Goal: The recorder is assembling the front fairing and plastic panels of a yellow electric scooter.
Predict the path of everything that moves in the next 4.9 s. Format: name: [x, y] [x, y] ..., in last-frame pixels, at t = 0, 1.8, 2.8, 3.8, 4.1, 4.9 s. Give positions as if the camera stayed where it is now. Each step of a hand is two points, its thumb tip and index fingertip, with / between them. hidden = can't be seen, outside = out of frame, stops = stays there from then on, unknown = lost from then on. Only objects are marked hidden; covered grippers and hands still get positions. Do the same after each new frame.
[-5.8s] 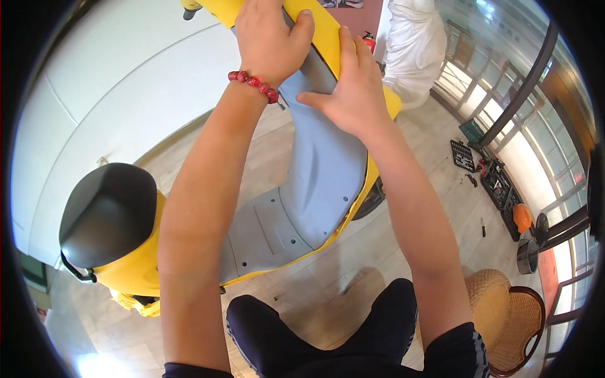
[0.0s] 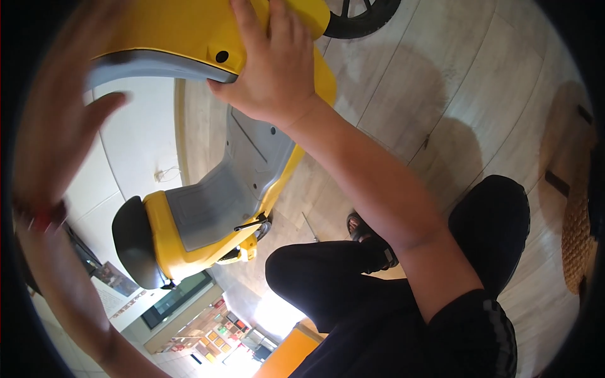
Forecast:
yellow scooter front fairing panel: [180, 21] [307, 85] [314, 62] [303, 19] [306, 11] [298, 27]
right hand: [222, 68]/outside [310, 86]/[311, 46] [309, 69]/[301, 31] [322, 77]/[316, 39] [325, 73]/[319, 37] [308, 76]/[302, 36]

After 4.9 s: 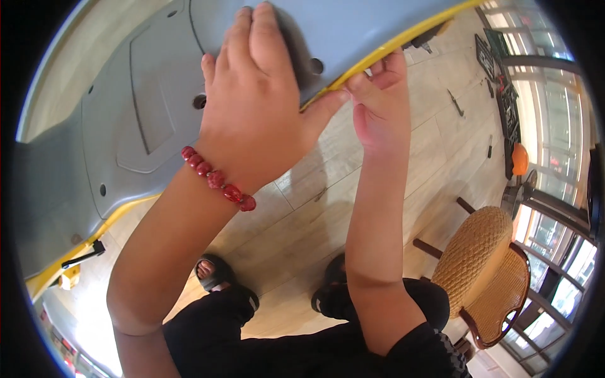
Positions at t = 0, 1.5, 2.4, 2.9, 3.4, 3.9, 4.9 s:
yellow scooter front fairing panel: [416, 30] outside [332, 15] [357, 11] outside outside hidden
left hand: [331, 93]/[279, 5] [314, 84]/outside [323, 82]/outside [314, 86]/outside [329, 78]/outside [349, 71]/outside unknown
right hand: [354, 70]/[375, 29] [443, 25]/outside [420, 46]/outside [382, 48]/outside [435, 14]/outside [459, 1]/outside unknown

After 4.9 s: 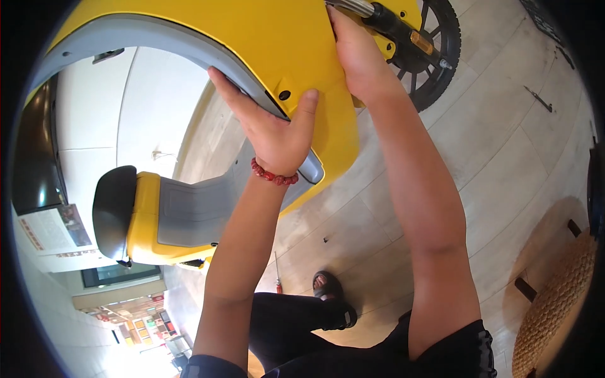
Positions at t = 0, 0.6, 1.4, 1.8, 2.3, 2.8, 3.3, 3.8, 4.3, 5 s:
yellow scooter front fairing panel: [265, 24] [237, 24] [204, 4] outside outside outside outside outside stops
left hand: [315, 97]/[221, 69] [306, 94]/[215, 79] [299, 98]/[219, 82] [282, 101]/[203, 72] [242, 73]/[169, 49] [244, 74]/[161, 49] [206, 141]/[199, 82] unknown
right hand: [332, 5]/[304, 13] [323, 18]/[310, 26] [309, 13]/[302, 42] [288, 18]/[294, 14] [252, 35]/[264, 13] [257, 35]/[278, 10] [285, 41]/[300, 14] [453, 300]/[451, 305] outside unknown

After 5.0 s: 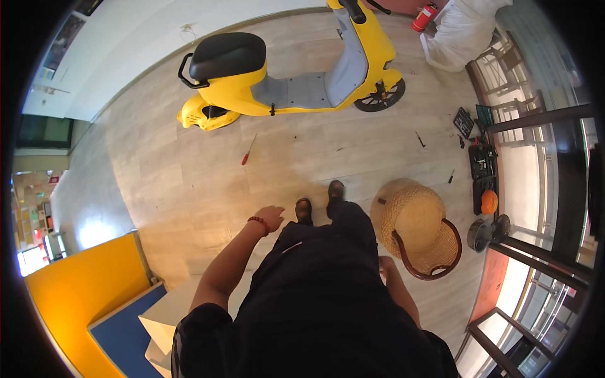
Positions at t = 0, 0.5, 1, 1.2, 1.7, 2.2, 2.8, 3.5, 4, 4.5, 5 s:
left hand: [283, 219]/[282, 210] [275, 250]/[273, 253] [320, 172]/[318, 167] [316, 111]/[315, 108] [358, 34]/[348, 22] [349, 14]/[338, 14] [350, 12]/[342, 15] [349, 11]/[341, 14] [341, 13]/[333, 19] [339, 19]/[334, 25] [352, 17]/[341, 24]
right hand: [377, 256]/[375, 258] [400, 237]/[396, 240] [409, 237]/[406, 238] [409, 216]/[406, 217] [419, 199]/[417, 203] [448, 130]/[448, 133] [409, 64]/[412, 71] [467, 159]/[466, 161] [479, 129]/[478, 132] [462, 47]/[460, 50] [429, 33]/[433, 36]

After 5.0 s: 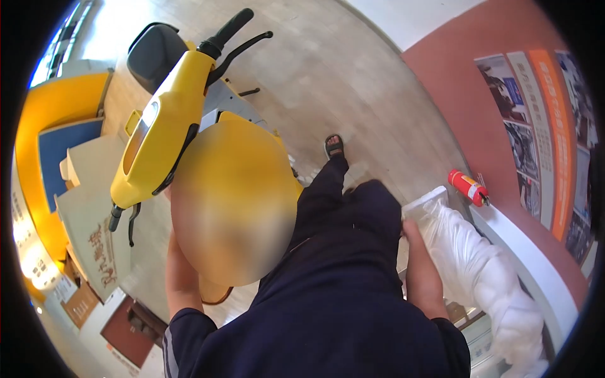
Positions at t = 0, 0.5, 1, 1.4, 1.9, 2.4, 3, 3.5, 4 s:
yellow scooter front fairing panel: [236, 180] [236, 180] [244, 174] [240, 177] [236, 177] [234, 179] [232, 182] [240, 183] [246, 197]
left hand: [180, 177]/[178, 166] [224, 167]/[219, 151] [223, 126]/[217, 108] [220, 121]/[217, 111] [219, 118]/[218, 112] [225, 121]/[221, 110] [223, 121]/[220, 112] [221, 121]/[219, 113] [221, 121]/[210, 118]
right hand: [401, 223]/[399, 228] [294, 129]/[294, 129] [239, 136]/[231, 125] [234, 136]/[231, 133] [229, 120]/[233, 133] [233, 115]/[234, 133] [242, 122]/[248, 134] [270, 129]/[270, 132] [266, 137]/[274, 146]

